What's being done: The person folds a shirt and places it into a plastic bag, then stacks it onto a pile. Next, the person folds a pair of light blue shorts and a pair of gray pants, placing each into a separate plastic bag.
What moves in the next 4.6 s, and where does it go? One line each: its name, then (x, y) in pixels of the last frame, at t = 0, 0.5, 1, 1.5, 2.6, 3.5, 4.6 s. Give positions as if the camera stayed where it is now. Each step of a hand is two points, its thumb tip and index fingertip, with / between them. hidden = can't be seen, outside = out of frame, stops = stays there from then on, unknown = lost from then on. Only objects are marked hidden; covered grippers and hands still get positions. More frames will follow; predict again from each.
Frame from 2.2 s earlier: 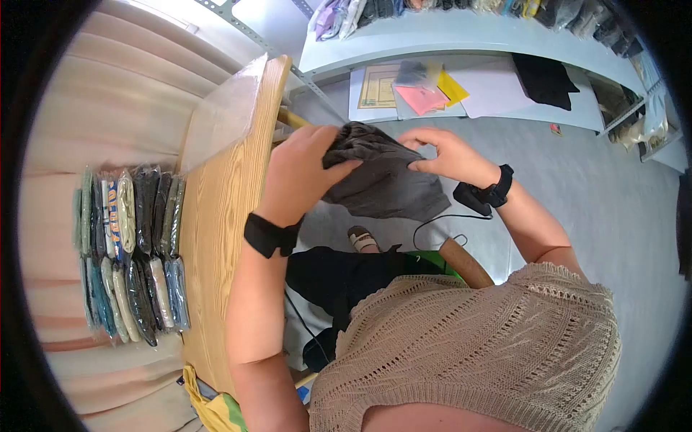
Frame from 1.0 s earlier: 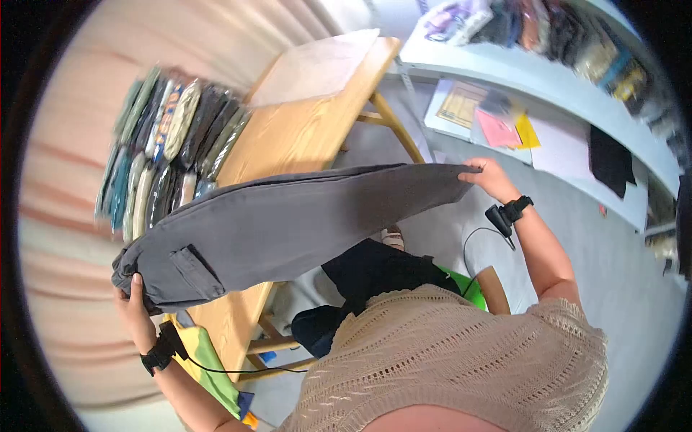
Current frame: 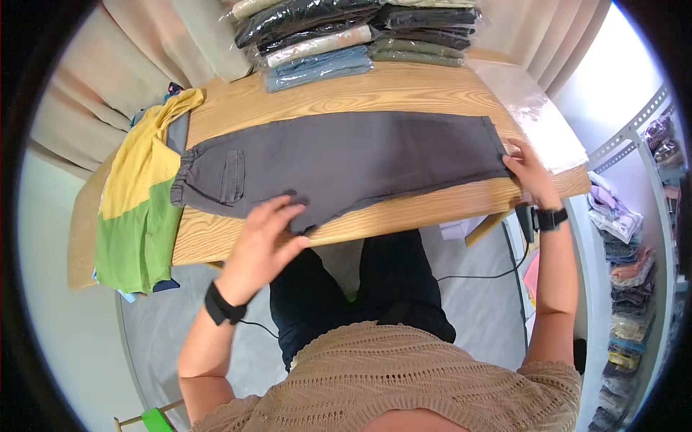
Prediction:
gray pants: (341, 162) (316, 178) (316, 181) (326, 172) (346, 173) (290, 183) (295, 186)
left hand: (299, 241)/(297, 208) (312, 248)/(309, 230) (275, 233)/(272, 229) (308, 230)/(310, 202) (332, 241)/(327, 207) (335, 243)/(324, 209) (185, 217)/(192, 212)
right hand: (504, 161)/(510, 147) (349, 239)/(332, 209) (376, 216)/(369, 200) (363, 184)/(371, 179) (518, 153)/(512, 148) (334, 195)/(322, 164) (319, 223)/(310, 187)

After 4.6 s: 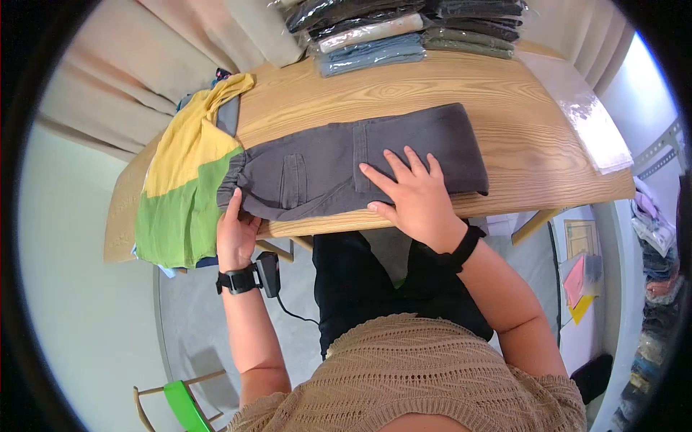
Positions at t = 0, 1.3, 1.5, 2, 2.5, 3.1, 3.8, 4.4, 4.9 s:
gray pants: (351, 167) (421, 125) (421, 125) (421, 125) (421, 125) (421, 125) (409, 126) (507, 150) (519, 149)
clear plastic bag: (578, 111) (578, 111) (578, 111) (582, 105) (579, 113) (489, 155) (337, 185) (340, 178) (331, 165)
left hand: (236, 193)/(244, 189) (401, 218)/(418, 181) (411, 219)/(417, 175) (423, 205)/(418, 151) (422, 199)/(418, 145) (441, 160)/(453, 131) (255, 203)/(251, 184) (265, 206)/(259, 181) (267, 185)/(256, 163)
right hand: (376, 204)/(369, 167) (473, 235)/(466, 215) (566, 161)/(569, 149) (586, 148)/(588, 145) (584, 130)/(582, 130) (472, 256)/(467, 251) (459, 128)/(473, 143) (554, 139)/(547, 133) (560, 150)/(549, 135)

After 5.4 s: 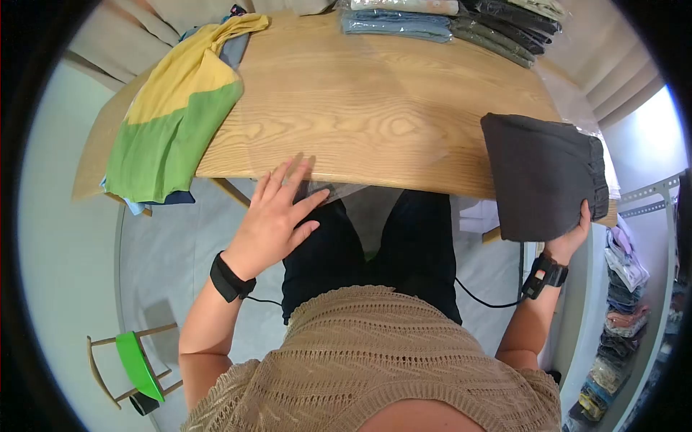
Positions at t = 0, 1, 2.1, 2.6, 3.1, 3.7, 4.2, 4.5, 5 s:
gray pants: (541, 176) (377, 219) (356, 158) (354, 141) (339, 154) (348, 115) (348, 156) (346, 135) (334, 98)
clear plastic bag: (341, 124) (332, 121) (314, 107) (305, 106) (298, 120) (294, 121) (311, 121) (312, 115) (295, 108)
left hand: (308, 224)/(323, 190) (285, 184)/(312, 124) (272, 199)/(299, 148) (281, 198)/(313, 151) (268, 199)/(258, 195) (287, 190)/(278, 205) (297, 198)/(288, 212) (298, 199)/(290, 211) (313, 191)/(307, 212)
right hand: (584, 204)/(574, 184) (425, 189)/(402, 185) (391, 110)/(370, 120) (387, 104)/(372, 115) (381, 122)/(372, 123) (378, 97)/(365, 101) (403, 135)/(390, 132) (385, 128)/(376, 127) (378, 128)/(360, 100)

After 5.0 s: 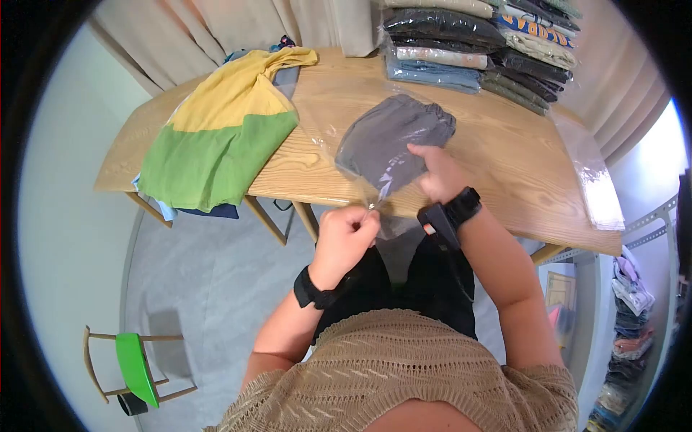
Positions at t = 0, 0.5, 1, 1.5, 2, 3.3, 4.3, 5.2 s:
gray pants: (394, 140) (412, 170) (392, 167) (352, 127) (363, 129) (357, 125) (364, 143) (375, 161)
clear plastic bag: (381, 146) (402, 167) (391, 170) (357, 159) (372, 166) (376, 174) (385, 176) (381, 162)
left hand: (375, 217)/(367, 234) (376, 236)/(362, 249) (375, 238)/(365, 256) (354, 256)/(346, 273) (344, 258)/(332, 270) (292, 197)/(296, 218) (294, 196)/(304, 194) (297, 172)/(307, 194)
right hand: (424, 170)/(410, 144) (435, 182)/(427, 174) (419, 194)/(413, 163) (371, 129)/(362, 136) (396, 123)/(381, 132) (454, 172)/(457, 188) (452, 168)/(443, 167) (471, 172)/(467, 175)

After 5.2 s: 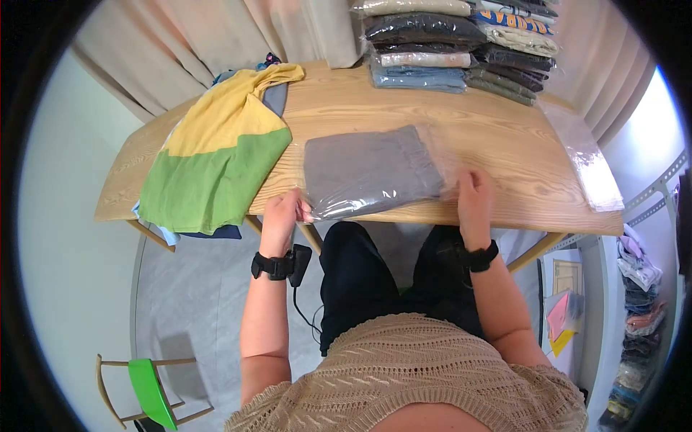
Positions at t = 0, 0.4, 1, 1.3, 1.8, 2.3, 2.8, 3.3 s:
clear plastic bag: (376, 171) (368, 171) (363, 172) (363, 172) (363, 172) (363, 172) (362, 174) (370, 167)
left hand: (295, 188)/(307, 209) (281, 191)/(293, 204) (353, 195)/(357, 162) (355, 191)/(359, 164) (343, 188)/(348, 162) (342, 190)/(347, 166) (316, 225)/(319, 189) (305, 183)/(306, 168)
right hand: (465, 171)/(462, 175) (378, 177)/(381, 156) (381, 178)/(379, 155) (380, 177)/(378, 158) (392, 179)/(390, 162) (392, 178)/(389, 164) (433, 212)/(420, 181) (450, 190)/(445, 146)

